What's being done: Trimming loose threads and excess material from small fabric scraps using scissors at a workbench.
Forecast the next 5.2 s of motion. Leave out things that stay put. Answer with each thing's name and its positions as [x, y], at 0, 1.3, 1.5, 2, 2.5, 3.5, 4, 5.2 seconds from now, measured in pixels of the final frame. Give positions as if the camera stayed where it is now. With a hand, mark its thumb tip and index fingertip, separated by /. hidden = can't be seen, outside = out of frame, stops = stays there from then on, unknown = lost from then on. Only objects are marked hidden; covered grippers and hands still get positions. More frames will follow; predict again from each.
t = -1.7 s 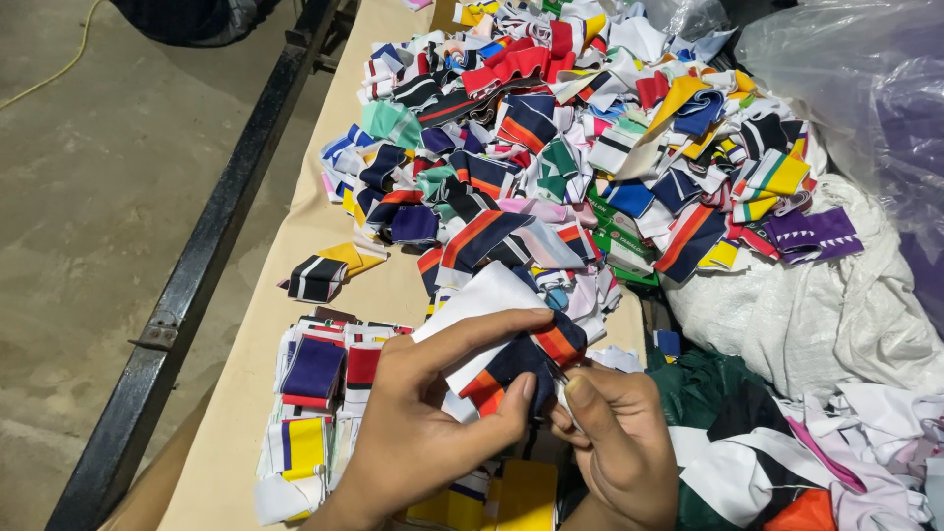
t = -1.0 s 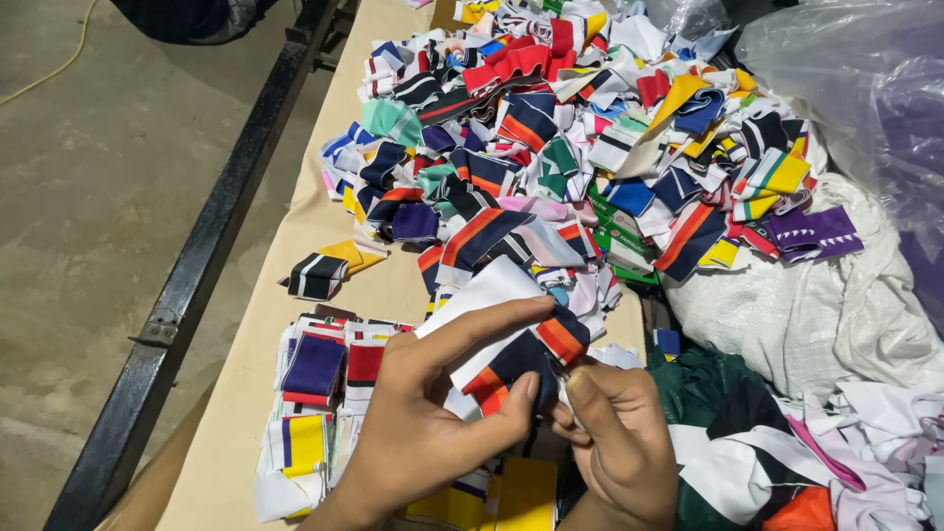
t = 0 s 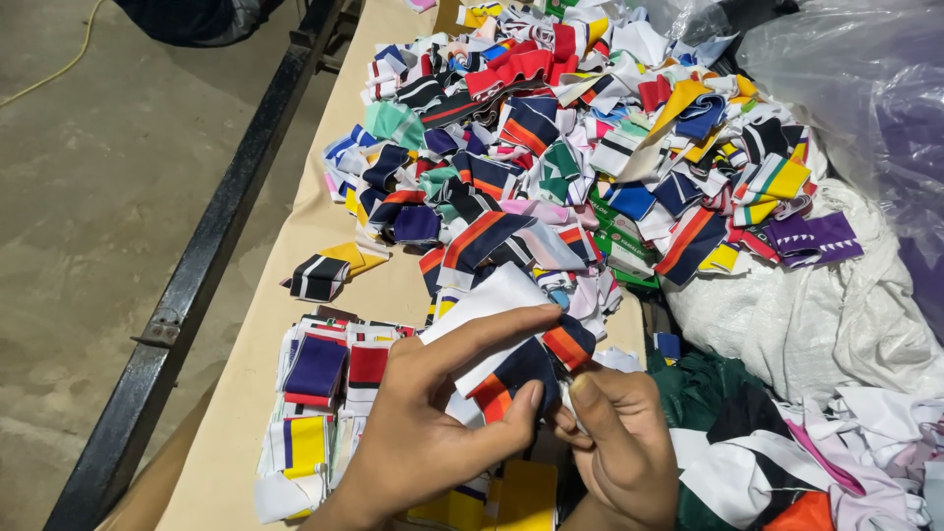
navy, orange and white striped fabric strip: [521, 361] [513, 365] [513, 365] [512, 363] [516, 365] [516, 366] [503, 357] [513, 387]
thread snips with white-wrapped handle: [566, 392] [559, 392] [559, 392] [557, 393] [559, 392] [559, 391] [571, 377] [601, 369]
left hand: [536, 390]/[554, 314] [537, 380]/[551, 325] [538, 380]/[551, 325] [536, 383]/[548, 321] [538, 391]/[554, 320] [538, 391]/[555, 320] [526, 365]/[530, 297] [548, 376]/[547, 370]
right hand: [580, 378]/[570, 433] [573, 381]/[571, 439] [573, 381]/[573, 438] [569, 381]/[564, 440] [573, 381]/[570, 439] [569, 382]/[569, 440] [588, 369]/[571, 425] [563, 372]/[561, 374]

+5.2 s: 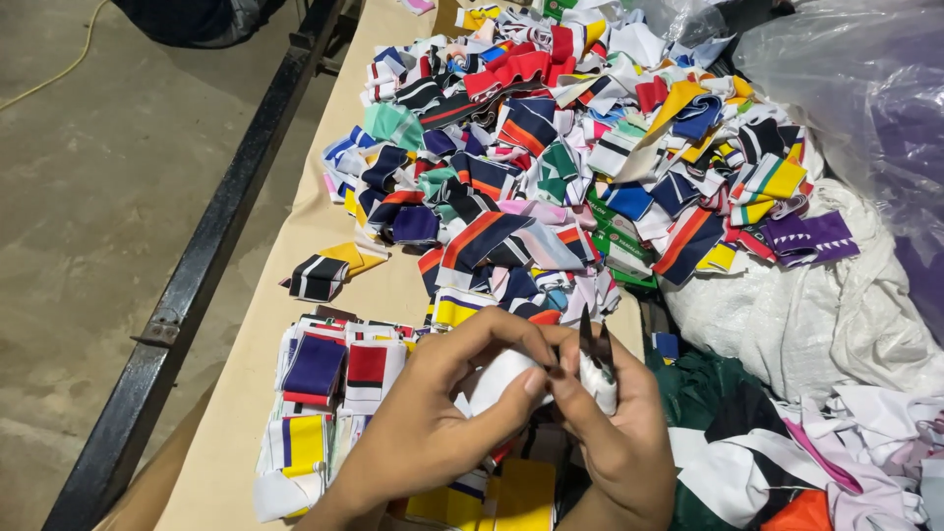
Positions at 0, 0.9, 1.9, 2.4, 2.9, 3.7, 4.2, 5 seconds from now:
navy, orange and white striped fabric strip: [509, 383] [516, 359] [501, 345] stops
thread snips with white-wrapped handle: [596, 366] [610, 352] [568, 365] [565, 362] [555, 365] stops
left hand: [542, 372]/[542, 366] [513, 326]/[534, 309] [501, 320]/[507, 283] [526, 337]/[523, 287] [512, 326]/[512, 288] [512, 331]/[506, 287] stops
right hand: [558, 369]/[557, 371] [600, 345]/[566, 352] [555, 362]/[521, 375] [569, 358]/[526, 367] [567, 353]/[533, 372] [566, 356]/[537, 388] [568, 356]/[542, 392] [568, 354]/[528, 370]

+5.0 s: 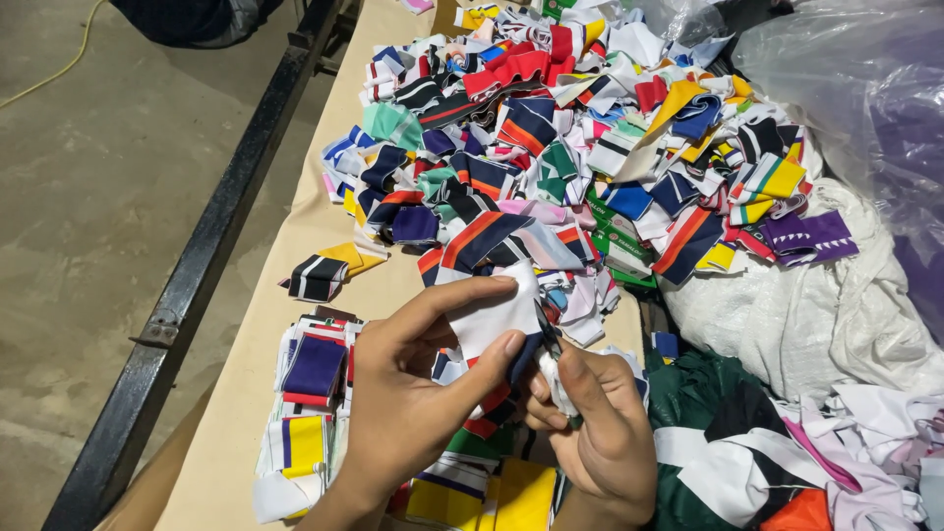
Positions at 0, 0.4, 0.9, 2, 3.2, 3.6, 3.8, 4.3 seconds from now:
left hand: [514, 335]/[507, 287] [517, 340]/[509, 290] [524, 346]/[518, 293] [530, 350]/[520, 294] [524, 345]/[527, 286] [510, 317]/[507, 298] [511, 317]/[509, 314] [511, 324]/[495, 331]
right hand: [568, 353]/[527, 369] [565, 353]/[539, 386] [576, 350]/[547, 384] [574, 351]/[554, 395] [576, 349]/[554, 392] [557, 358]/[511, 360] [568, 353]/[536, 390] [574, 347]/[544, 391]

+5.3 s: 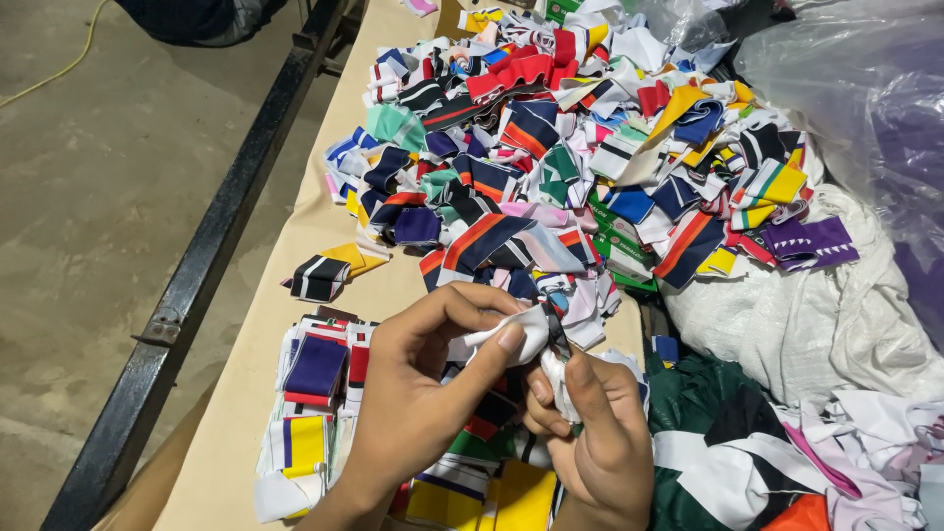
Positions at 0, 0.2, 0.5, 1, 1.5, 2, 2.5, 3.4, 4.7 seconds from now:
left hand: [516, 333]/[507, 339] [518, 335]/[508, 341] [522, 336]/[509, 346] [508, 324]/[491, 339] [520, 330]/[491, 322] [502, 317]/[484, 308] [509, 327]/[513, 310] [513, 338]/[474, 278] [512, 333]/[478, 284]
right hand: [576, 355]/[546, 392] [578, 355]/[546, 392] [574, 357]/[544, 391] [575, 358]/[548, 397] [569, 365]/[543, 399] [569, 361]/[547, 404] [572, 358]/[546, 409] [567, 365]/[555, 409] [564, 370]/[549, 412]

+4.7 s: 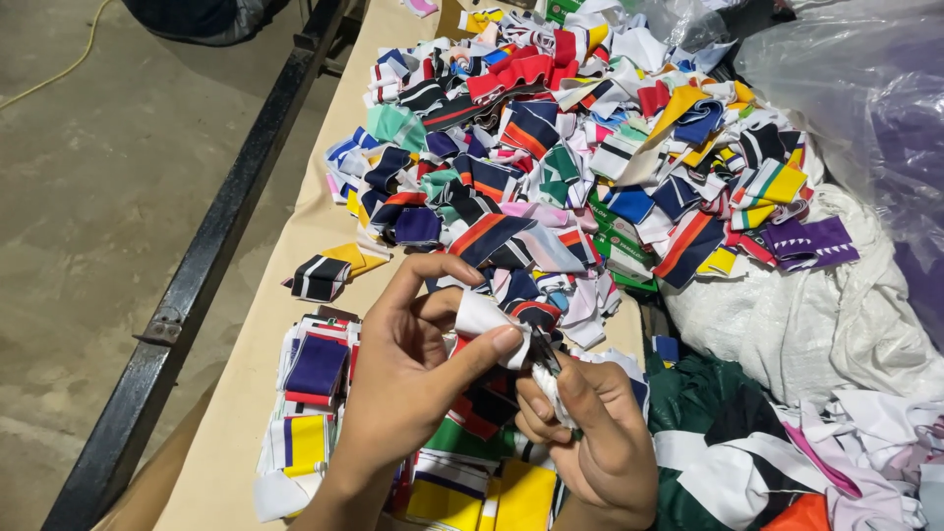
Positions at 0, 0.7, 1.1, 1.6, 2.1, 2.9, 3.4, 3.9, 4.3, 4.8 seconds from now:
navy, orange and white striped fabric strip: [490, 357] [491, 359] [490, 360] [489, 360] [486, 359] [500, 356] [534, 351] [537, 358] [525, 348] [536, 359]
thread snips with white-wrapped handle: [546, 372] [546, 372] [549, 375] [548, 377] [552, 371] [634, 326] [665, 354] [674, 346] [652, 378] [656, 364]
white fabric offcut: hidden hidden hidden hidden hidden [584, 304] [600, 321] stops
left hand: [512, 332]/[478, 284] [518, 337]/[483, 287] [519, 340]/[481, 292] [515, 345]/[479, 295] [511, 336]/[476, 289] [508, 305]/[506, 283] [558, 371]/[535, 249] [548, 353]/[550, 379] [535, 313]/[573, 318] [520, 318]/[506, 373]
right hand: [563, 369]/[549, 411] [564, 371]/[553, 415] [569, 367]/[559, 408] [570, 366]/[554, 413] [577, 368]/[553, 409] [608, 317]/[618, 265] [593, 353]/[598, 351] [635, 335]/[635, 353] [565, 396]/[613, 402] [602, 357]/[621, 383]

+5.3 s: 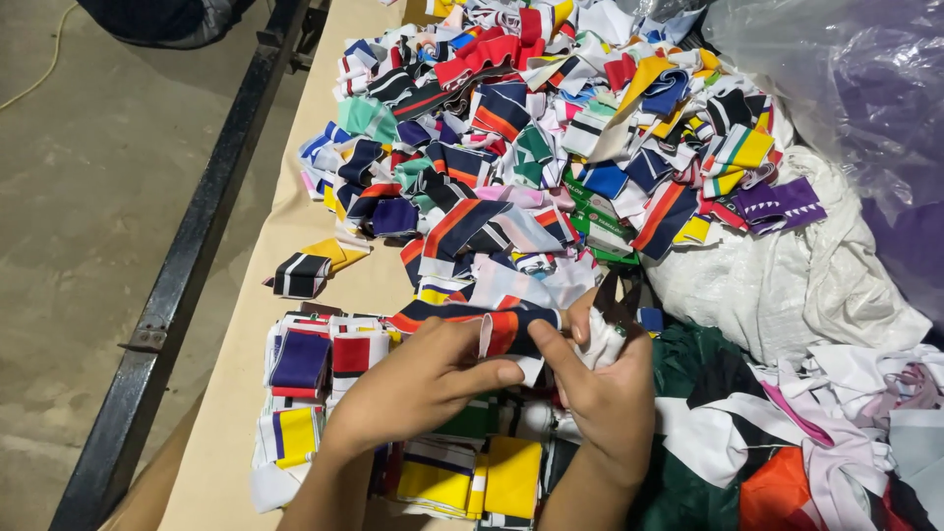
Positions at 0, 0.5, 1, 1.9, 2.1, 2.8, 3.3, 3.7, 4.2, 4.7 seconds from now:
navy, orange and white striped fabric strip: [504, 330] [517, 320] [523, 320] [460, 296] stops
thread snips with white-wrapped handle: [611, 324] [617, 322] [630, 317] [535, 336] stops
left hand: [521, 367]/[464, 369] [531, 345]/[479, 335] [542, 381]/[546, 377] [487, 302]/[464, 255] [493, 309]/[468, 256] stops
right hand: [537, 319]/[583, 343] [549, 320]/[580, 344] [566, 313]/[592, 334] [536, 344]/[527, 307] stops

